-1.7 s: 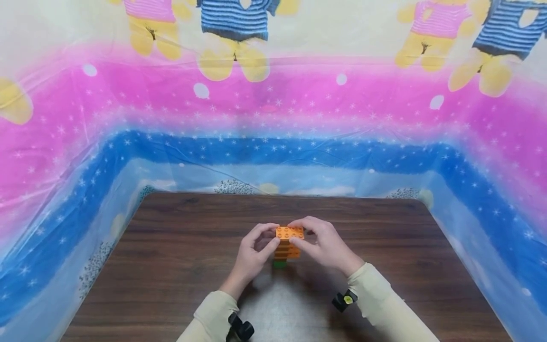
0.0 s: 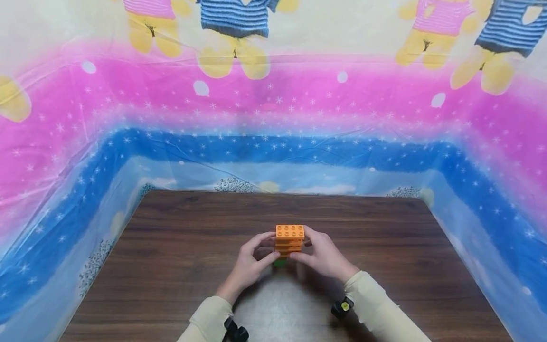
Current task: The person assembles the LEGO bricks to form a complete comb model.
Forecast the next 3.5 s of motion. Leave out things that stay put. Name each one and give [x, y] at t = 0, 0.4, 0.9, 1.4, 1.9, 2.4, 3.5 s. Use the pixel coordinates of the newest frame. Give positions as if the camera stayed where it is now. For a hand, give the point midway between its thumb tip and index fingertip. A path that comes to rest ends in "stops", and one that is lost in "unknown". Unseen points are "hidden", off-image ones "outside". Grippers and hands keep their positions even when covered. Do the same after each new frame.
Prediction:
right hand: [284, 240] [285, 242] [286, 244] [288, 238] [293, 230] [292, 232] [291, 235]

